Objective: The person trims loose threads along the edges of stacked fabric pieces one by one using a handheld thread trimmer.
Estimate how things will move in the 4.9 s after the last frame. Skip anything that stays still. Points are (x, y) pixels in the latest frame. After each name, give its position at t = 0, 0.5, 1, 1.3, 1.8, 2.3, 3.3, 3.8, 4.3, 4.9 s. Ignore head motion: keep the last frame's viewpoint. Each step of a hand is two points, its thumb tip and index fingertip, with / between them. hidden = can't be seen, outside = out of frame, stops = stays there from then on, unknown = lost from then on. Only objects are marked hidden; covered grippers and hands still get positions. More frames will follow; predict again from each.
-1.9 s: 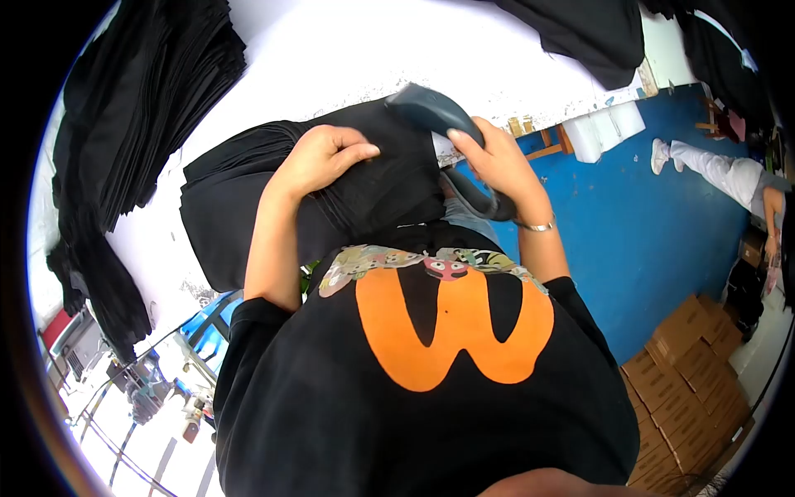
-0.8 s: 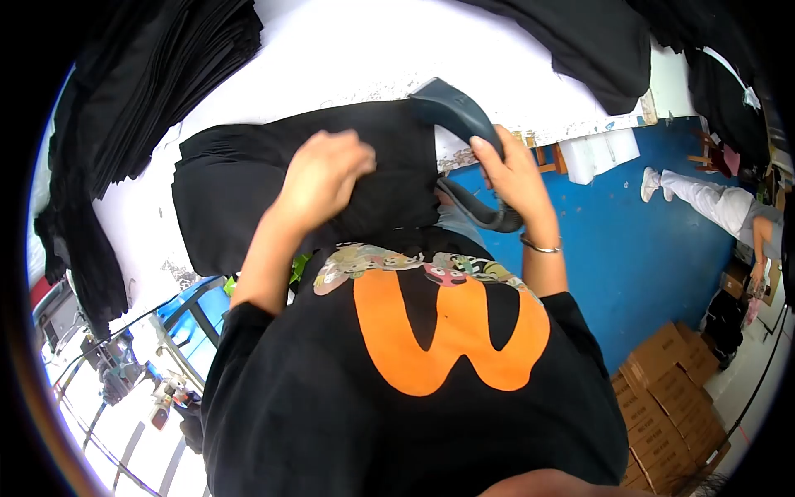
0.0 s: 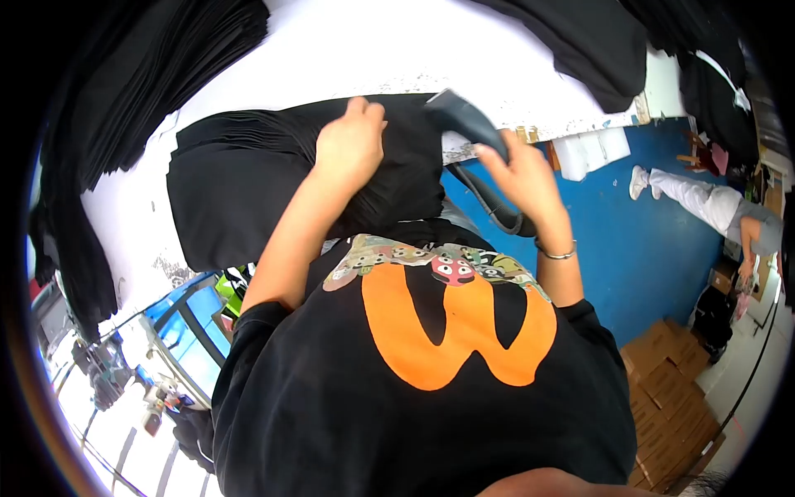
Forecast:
dark handheld thread trimmer with hose: (477, 127) (461, 107) (464, 140) (467, 127) (469, 128) (456, 112) (472, 110) (497, 109) (473, 115) (516, 100)
stack of black fabric pieces: (304, 174) (315, 179) (314, 177) (315, 177) (321, 179) (315, 177) stops
left hand: (383, 126)/(376, 118) (400, 110)/(397, 100) (394, 106)/(391, 99) (393, 109)/(391, 101) (382, 150)/(389, 152) (402, 115)/(393, 96) (404, 107)/(412, 106) (402, 116)/(399, 94) (409, 100)/(413, 95) (382, 187)/(394, 181)
right hand: (477, 149)/(497, 150) (457, 127)/(470, 131) (462, 154)/(479, 156) (466, 147)/(481, 149) (471, 147)/(478, 154) (453, 130)/(470, 135) (475, 126)/(474, 143) (500, 126)/(499, 144) (479, 132)/(482, 147) (520, 117)/(521, 129)

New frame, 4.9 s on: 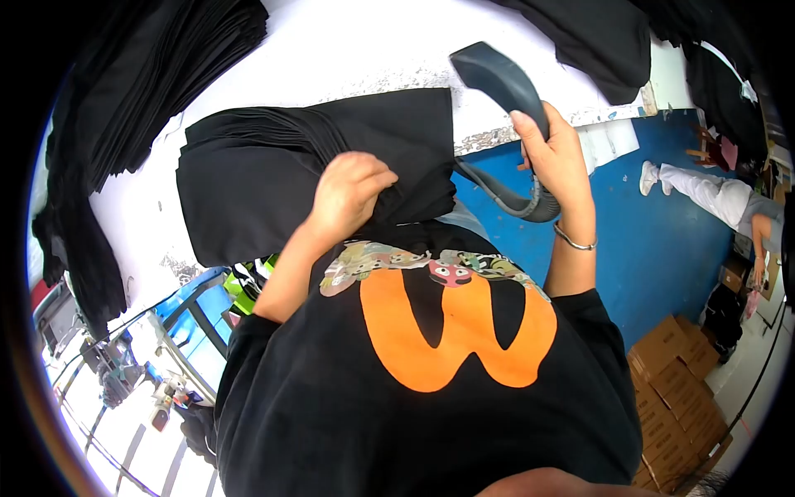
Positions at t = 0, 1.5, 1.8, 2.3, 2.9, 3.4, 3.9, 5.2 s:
dark handheld thread trimmer with hose: (513, 89) (371, 96) (514, 105) (501, 105) (559, 110) (496, 121) (425, 53) (546, 102)
stack of black fabric pieces: (313, 176) (295, 178) (300, 176) (323, 170) (346, 113) (356, 110) (343, 121) (361, 128)
left hand: (381, 181)/(392, 176) (381, 179)/(373, 182) (385, 141)/(378, 141) (413, 120)/(402, 101) (419, 18)/(398, 18) (396, 146)/(395, 130) (409, 162)/(393, 157) (416, 128)/(428, 124)
right hand: (517, 106)/(520, 120) (362, 111)/(394, 104) (506, 125)/(522, 136) (500, 121)/(498, 138) (560, 126)/(547, 143) (506, 146)/(507, 139) (420, 66)/(449, 64) (553, 121)/(544, 134)

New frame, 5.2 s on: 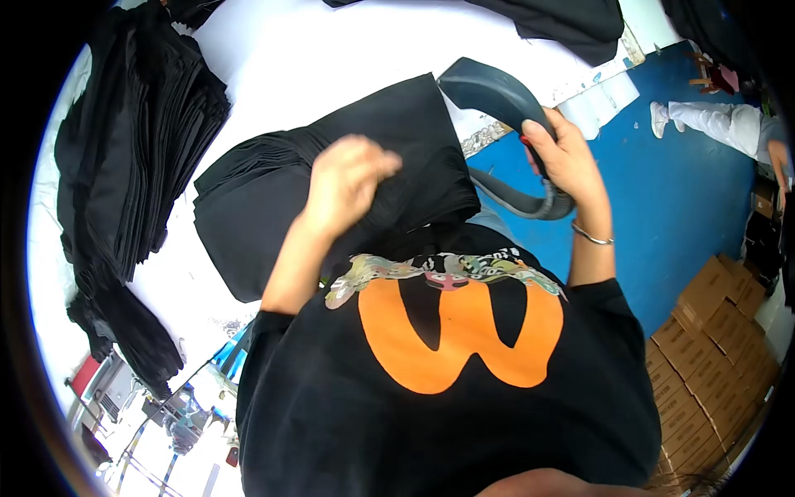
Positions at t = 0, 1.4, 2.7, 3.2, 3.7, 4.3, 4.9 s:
dark handheld thread trimmer with hose: (509, 99) (526, 113) (491, 77) (495, 101) (463, 87) (423, 162) (455, 79)
stack of black fabric pieces: (333, 189) (316, 197) (332, 191) (332, 190) (331, 192) (322, 196) (323, 197)
left hand: (384, 170)/(394, 165) (391, 126)/(376, 134) (412, 98)/(399, 76) (408, 87)/(412, 78) (401, 85)/(404, 79) (368, 109)/(358, 95) (399, 96)/(401, 94)
right hand: (520, 121)/(519, 133) (528, 137)/(537, 150) (498, 90)/(500, 113) (506, 111)/(505, 133) (473, 106)/(478, 128) (434, 182)/(456, 169) (467, 92)/(469, 117)

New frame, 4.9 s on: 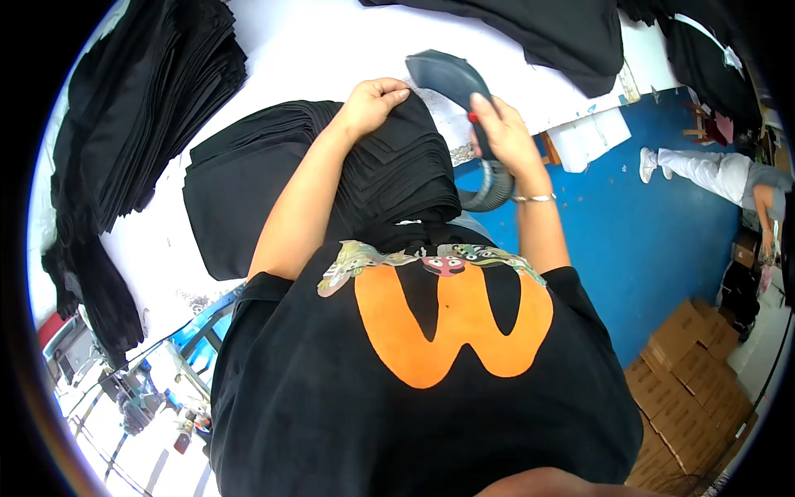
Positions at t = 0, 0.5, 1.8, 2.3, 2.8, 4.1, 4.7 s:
dark handheld thread trimmer with hose: (463, 83) (463, 107) (477, 107) (516, 95) (476, 139) (451, 91) (457, 107)
stack of black fabric pieces: (318, 178) (319, 179) (319, 179) (336, 152) (328, 172) (323, 174) (320, 175)
left hand: (408, 95)/(410, 94) (407, 97)/(410, 95) (402, 100)/(402, 97) (381, 107)/(383, 107) (400, 101)/(389, 88) (405, 100)/(399, 85) (401, 100)/(408, 95)
right hand: (473, 95)/(470, 120) (475, 119)/(479, 139) (482, 113)/(481, 134) (519, 122)/(518, 129) (485, 160)/(486, 156) (457, 103)/(461, 126) (465, 121)/(471, 141)

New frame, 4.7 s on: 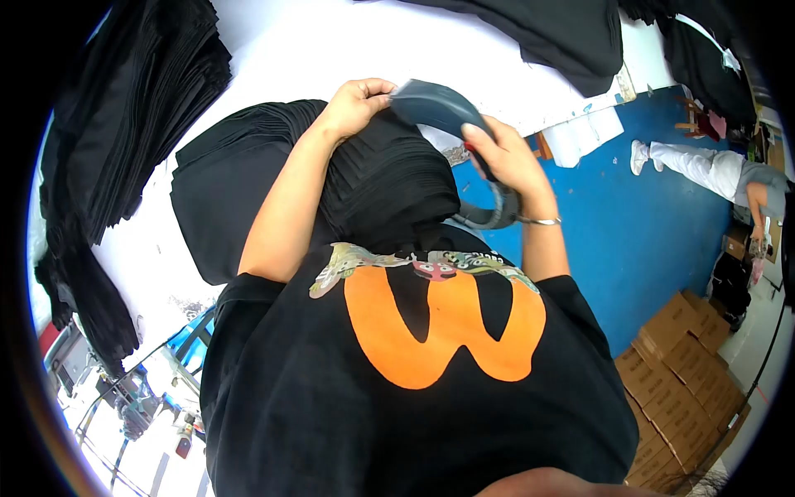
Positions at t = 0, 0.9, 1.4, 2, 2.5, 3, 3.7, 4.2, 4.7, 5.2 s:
dark handheld thread trimmer with hose: (453, 111) (389, 157) (400, 167) (559, 200) (555, 196) (553, 131) (508, 114) (604, 143) (597, 146) (503, 106)
stack of black fabric pieces: (311, 180) (296, 193) (300, 182) (297, 179) (313, 167) (343, 169) (340, 191) (155, 95) (298, 143) (293, 146)
left hand: (394, 100)/(400, 94) (325, 123)/(307, 122) (330, 110)/(311, 115) (292, 178)/(347, 189) (353, 137)/(342, 76) (362, 143)/(374, 119) (369, 168)/(386, 148) unknown
right hand: (462, 126)/(466, 145) (389, 172)/(409, 155) (401, 183)/(431, 180) (562, 229)/(550, 228) (557, 223)/(548, 227) (566, 141)/(554, 162) (532, 118)/(519, 150) (620, 163)/(583, 164) (605, 168)/(579, 175) (505, 120)/(493, 142)

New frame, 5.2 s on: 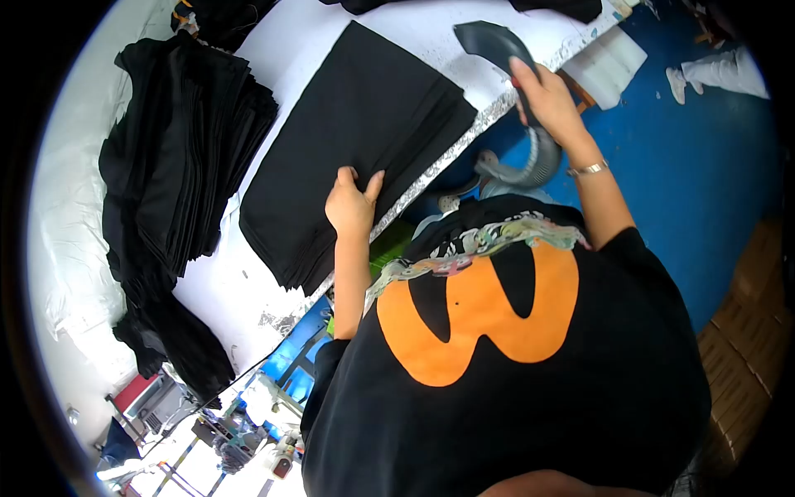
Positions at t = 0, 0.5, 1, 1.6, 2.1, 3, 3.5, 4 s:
dark handheld thread trimmer with hose: (507, 51) (567, 42) (505, 23) (486, 47) (480, 65) (610, 47) (583, 26) (557, 57)
stack of black fabric pieces: (348, 152) (366, 151) (278, 232) (168, 166) (174, 164) stops
stack of black fabric pieces: outside outside outside outside outside outside (377, 121) (329, 147)
left hand: (381, 174)/(353, 177) (328, 106)/(297, 114) (272, 202)/(240, 239) (134, 122)/(124, 137) (166, 110)/(166, 103) outside (348, 213)/(344, 187) (395, 149)/(394, 128)
right hand: (512, 61)/(515, 87) (576, 53)/(578, 78) (523, 28)/(532, 54) (502, 53)/(512, 82) (483, 76)/(493, 96) (616, 61)/(611, 77) (591, 35)/(583, 59) (569, 73)/(562, 96)

